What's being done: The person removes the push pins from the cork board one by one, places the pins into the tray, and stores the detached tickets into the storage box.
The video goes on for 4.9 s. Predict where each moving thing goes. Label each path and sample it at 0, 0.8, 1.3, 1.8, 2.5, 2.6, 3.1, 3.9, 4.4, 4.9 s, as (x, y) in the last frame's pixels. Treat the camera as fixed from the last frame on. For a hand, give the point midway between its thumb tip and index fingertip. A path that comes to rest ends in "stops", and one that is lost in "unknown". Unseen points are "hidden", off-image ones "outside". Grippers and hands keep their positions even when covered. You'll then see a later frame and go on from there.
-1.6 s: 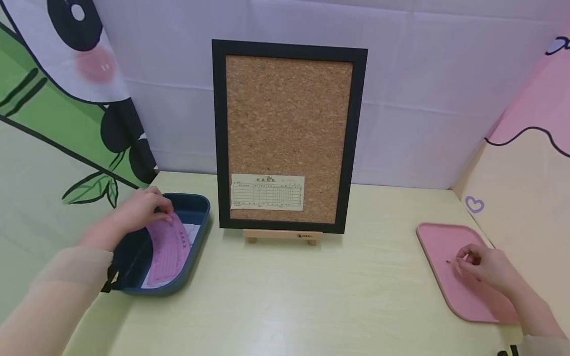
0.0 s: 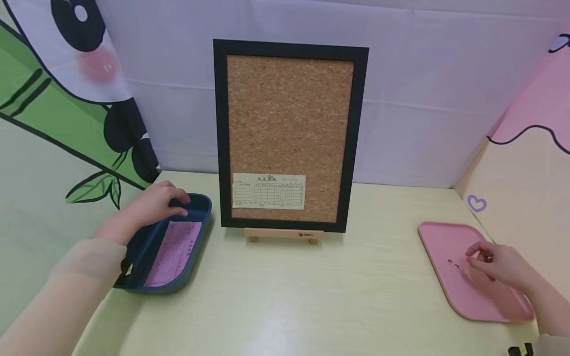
left hand: (182, 208) (190, 193) (193, 189) (203, 191) (216, 188) (218, 188) (232, 192) (233, 184) stops
right hand: (457, 258) (451, 239) (447, 231) (437, 224) (413, 219) (410, 218) (379, 214) (336, 206) (318, 200) (302, 192)

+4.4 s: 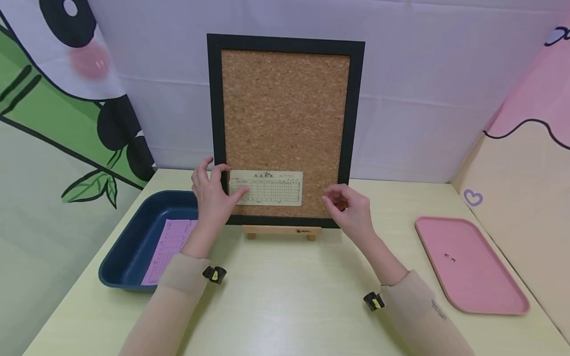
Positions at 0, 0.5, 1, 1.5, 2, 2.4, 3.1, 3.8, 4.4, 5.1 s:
right hand: (315, 196) (299, 189) (281, 186) (266, 178) (262, 175) stops

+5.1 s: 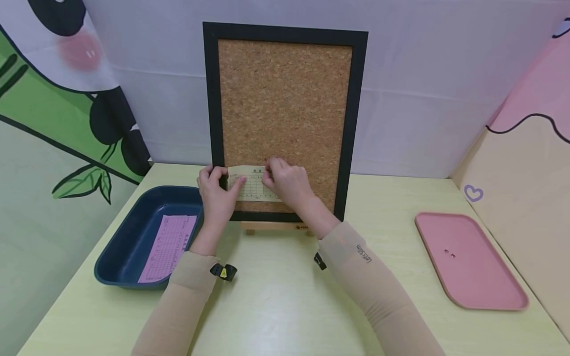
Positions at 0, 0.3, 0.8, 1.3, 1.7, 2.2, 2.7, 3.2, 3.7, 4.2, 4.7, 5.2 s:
pale yellow ticket: (262, 185) (262, 184) (263, 184) (263, 184) (262, 184) (263, 185) (263, 184) (262, 187) (258, 187) (256, 188) (251, 189) (233, 191)
small push pin: (266, 169) (268, 169) (267, 169) (267, 169) (267, 168) (266, 169) (276, 170) (293, 171) (313, 173) (340, 179) (386, 182) (426, 190)
left hand: (231, 176) (231, 176) (229, 176) (228, 176) (228, 176) (228, 176) (228, 176) (226, 179) (221, 180) (219, 181) (213, 180) (194, 179)
right hand: (261, 169) (260, 169) (260, 169) (260, 169) (261, 169) (260, 169) (269, 171) (288, 170) (308, 173) (337, 179) (380, 181) (421, 192)

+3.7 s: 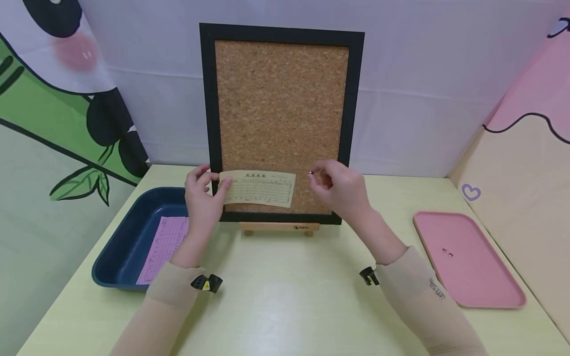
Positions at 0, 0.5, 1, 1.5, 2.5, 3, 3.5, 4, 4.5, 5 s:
pale yellow ticket: (256, 188) (254, 189) (249, 190) (231, 192) (177, 198) (157, 205) (147, 216) (149, 224) (156, 234) (165, 239)
small push pin: (311, 173) (338, 179) (383, 181) (423, 190) (473, 204) (476, 212) (479, 222) (472, 229) (466, 240) (459, 246)
left hand: (219, 181) (217, 181) (211, 181) (192, 180) (135, 176) (120, 180) (120, 189) (132, 196) (149, 207) (163, 211)
right hand: (306, 173) (334, 180) (377, 181) (418, 191) (468, 207) (472, 216) (471, 227) (463, 233) (458, 242) (450, 248)

